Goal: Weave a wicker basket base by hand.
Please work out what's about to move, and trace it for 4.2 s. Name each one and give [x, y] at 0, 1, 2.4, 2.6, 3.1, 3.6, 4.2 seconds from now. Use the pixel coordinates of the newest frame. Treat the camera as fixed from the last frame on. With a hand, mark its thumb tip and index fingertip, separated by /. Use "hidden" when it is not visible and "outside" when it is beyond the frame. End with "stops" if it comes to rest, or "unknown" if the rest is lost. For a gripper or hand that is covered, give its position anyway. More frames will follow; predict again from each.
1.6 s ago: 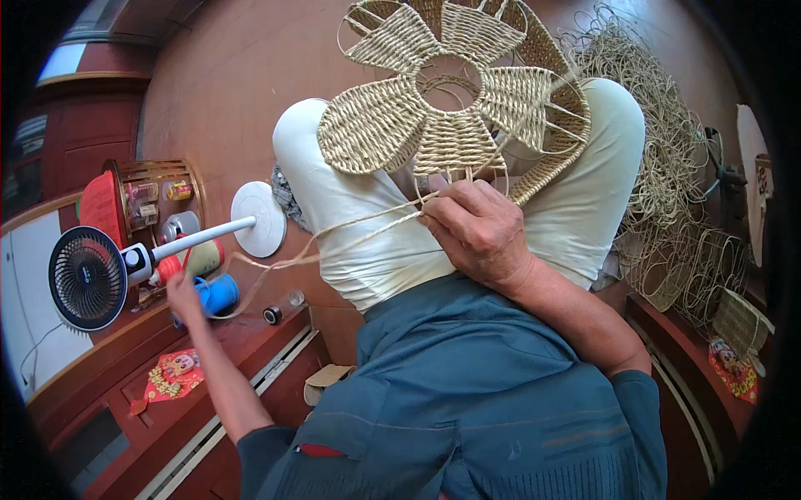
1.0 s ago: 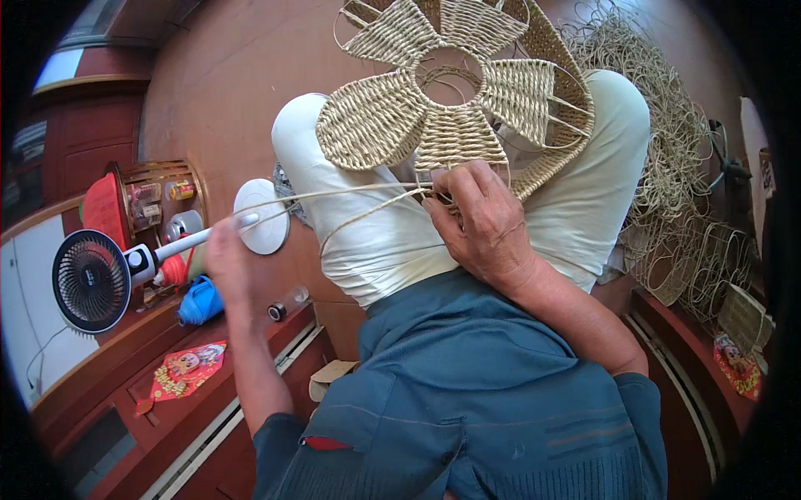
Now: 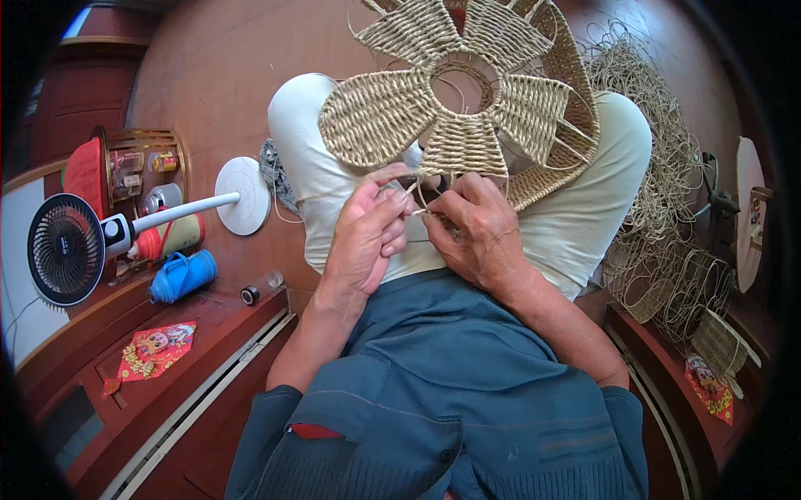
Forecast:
long straw weaving cord: [408, 190] [335, 200] [361, 186] [360, 182] [369, 190] [527, 180] [511, 214]
left hand: [400, 193]/[403, 170] [214, 214]/[205, 196] [431, 223]/[442, 204] [442, 226]/[444, 207] [445, 224]/[443, 204] [485, 207]/[484, 199] [500, 211]/[489, 211]
right hand: [433, 218]/[442, 210] [439, 189]/[452, 187] [446, 188]/[458, 186] [457, 190]/[459, 172] [466, 195]/[460, 139] [618, 177]/[616, 163] [576, 263]/[572, 266]

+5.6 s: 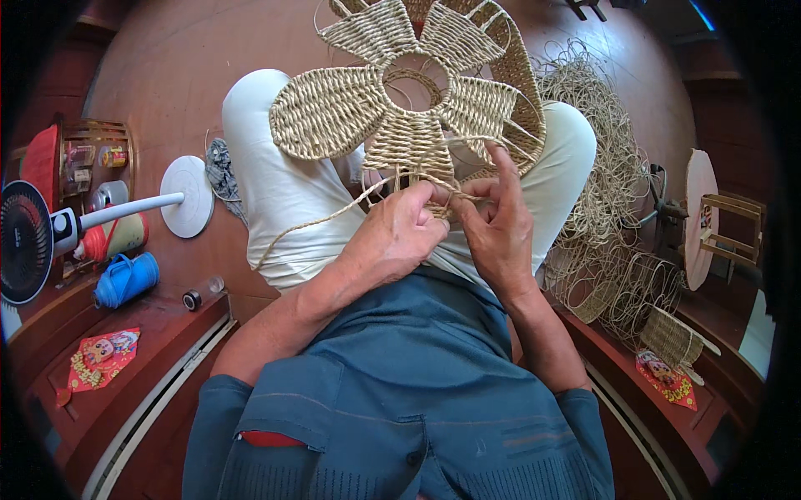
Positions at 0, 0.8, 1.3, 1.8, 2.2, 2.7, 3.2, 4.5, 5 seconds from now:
long straw weaving cord: [407, 177] [411, 178] [558, 204] [583, 224] [534, 167] [523, 153] [520, 169] [511, 194] [509, 174]
left hand: [440, 226]/[444, 206] [441, 229]/[445, 201] [467, 214]/[461, 199] [450, 198]/[441, 192] [441, 190]/[431, 188] [439, 216]/[437, 196] [446, 222]/[443, 199] [434, 186]/[417, 184] [423, 184]/[417, 167]
right hand: [456, 198]/[492, 144] [478, 195]/[487, 167] [671, 235]/[673, 223] [706, 308]/[708, 303] [632, 223]/[628, 208] [471, 193]/[475, 141] [475, 192]/[487, 141] [506, 226]/[501, 199] [436, 221]/[432, 192]

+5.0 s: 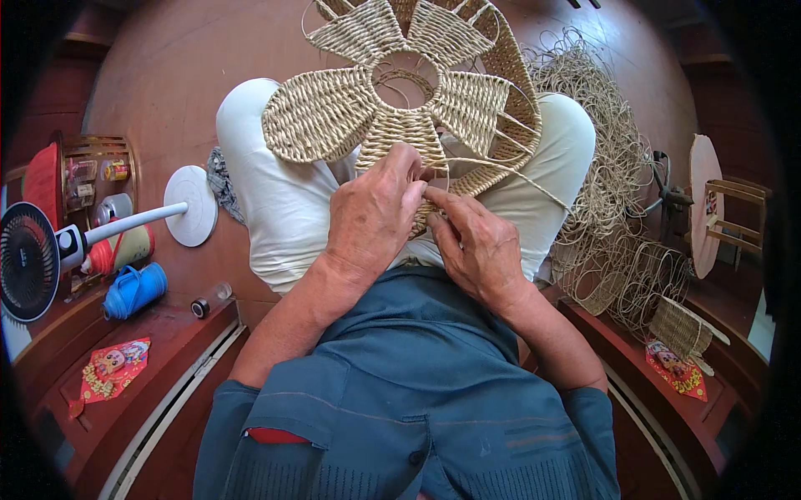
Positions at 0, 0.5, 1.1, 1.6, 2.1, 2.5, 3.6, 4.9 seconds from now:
long straw weaving cord: [507, 169] [509, 171] [437, 182] [388, 143] [378, 133] [379, 170] [309, 210] [289, 162]
left hand: [421, 184]/[413, 167] [401, 203]/[408, 127] [352, 185]/[354, 159] [315, 130]/[303, 138] [367, 187]/[356, 179] [327, 186]/[324, 171] [235, 231]/[232, 211] [368, 175]/[367, 153]
right hand: [435, 220]/[430, 191] [425, 217]/[418, 197] [421, 220]/[412, 183] [389, 228]/[380, 197] [389, 225]/[379, 194] [384, 226]/[385, 197] [375, 202]/[388, 206] [376, 210]/[375, 195]

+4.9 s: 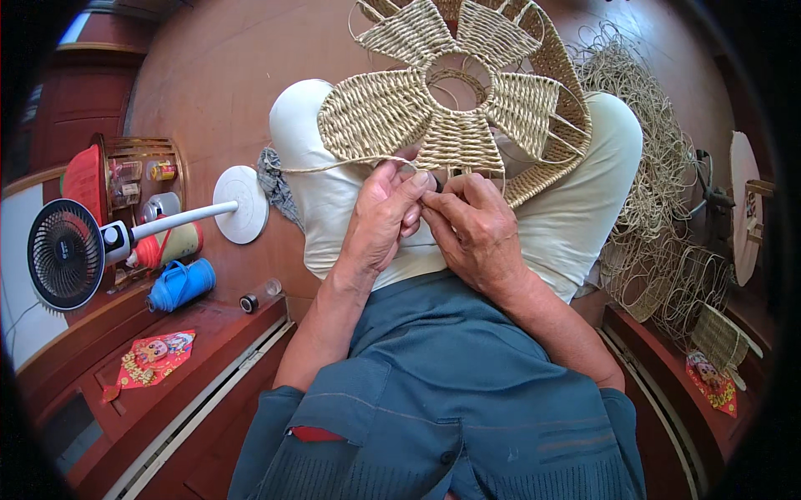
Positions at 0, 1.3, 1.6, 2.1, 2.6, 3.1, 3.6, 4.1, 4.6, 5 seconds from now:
long straw weaving cord: [344, 162] [354, 192] [346, 175] [360, 176] [361, 176] [370, 178] [527, 171] [456, 175] [464, 175] [494, 174]
left hand: [424, 177]/[421, 154] [195, 244]/[193, 231] [426, 208]/[427, 189] [445, 226]/[441, 186] [456, 215]/[452, 200] [457, 227]/[437, 198] [484, 199]/[476, 194] [499, 208]/[492, 199] [500, 226]/[493, 206] [513, 219]/[505, 197]
right hand: [432, 211]/[431, 196] [445, 181]/[458, 178] [448, 182]/[462, 178] [453, 175]/[454, 165] [463, 196]/[445, 147] [478, 195]/[483, 165] [643, 163]/[642, 153] [545, 203]/[545, 169] [515, 191]/[520, 152] [581, 187]/[576, 151]

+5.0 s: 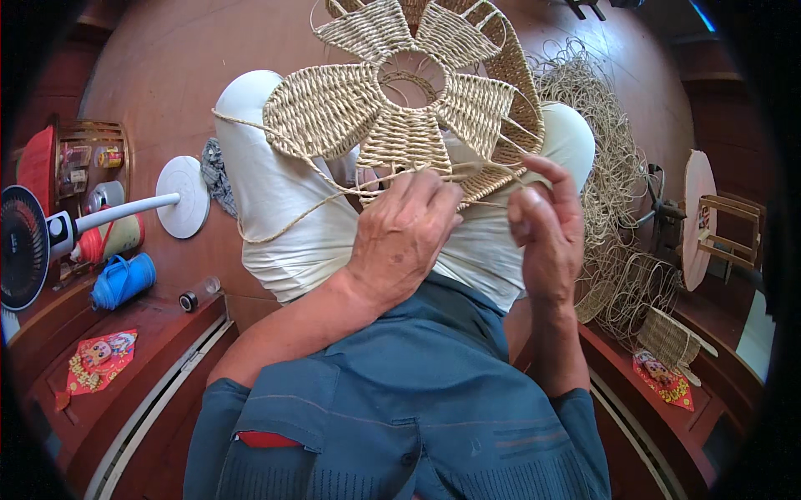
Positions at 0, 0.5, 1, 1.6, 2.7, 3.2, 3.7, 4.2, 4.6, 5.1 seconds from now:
long straw weaving cord: [438, 175] [576, 214] [517, 205] [526, 160] [610, 238] [493, 198] [492, 219] [496, 206] [492, 197] [492, 194]
left hand: [455, 221]/[448, 199] [463, 206]/[458, 197] [433, 188]/[422, 186] [438, 216]/[435, 196] [479, 203]/[462, 194] [431, 188]/[414, 184] [426, 184]/[407, 178] [420, 180]/[408, 169] [397, 205]/[410, 139] [370, 186]/[373, 143]
right hand: [528, 192]/[525, 157] [689, 250]/[691, 245] [664, 225]/[662, 213] [465, 189]/[466, 134] [721, 296]/[721, 302] [504, 223]/[499, 193] [438, 246]/[446, 227] [432, 217]/[430, 189] [425, 217]/[419, 191] [425, 219]/[413, 208]

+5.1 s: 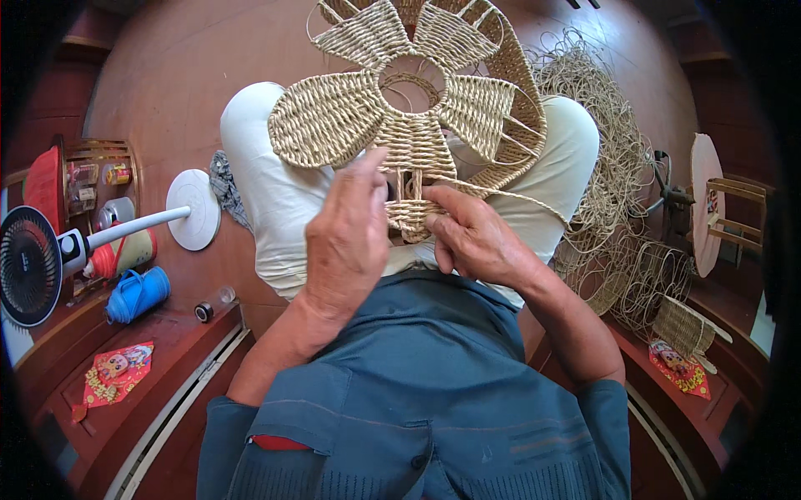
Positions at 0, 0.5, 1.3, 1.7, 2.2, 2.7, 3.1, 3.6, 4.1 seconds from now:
long straw weaving cord: [501, 192] [503, 193] [505, 194] [495, 199] [396, 170] [393, 165] [389, 162] [353, 186] [231, 250]
left hand: [380, 190]/[381, 148] [382, 199]/[387, 183] [415, 193]/[399, 188] [411, 198]/[399, 195] [285, 134]/[289, 128] [373, 194]/[370, 176] [368, 186]/[373, 161] [231, 199]/[242, 181] [94, 303]/[105, 301]
right hand: [436, 220]/[423, 210] [433, 218]/[418, 211] [428, 208]/[411, 205] [433, 229]/[429, 191] [395, 232]/[385, 196] [391, 231]/[385, 194] [392, 225]/[391, 200] [373, 220]/[368, 204] [369, 204]/[379, 203]

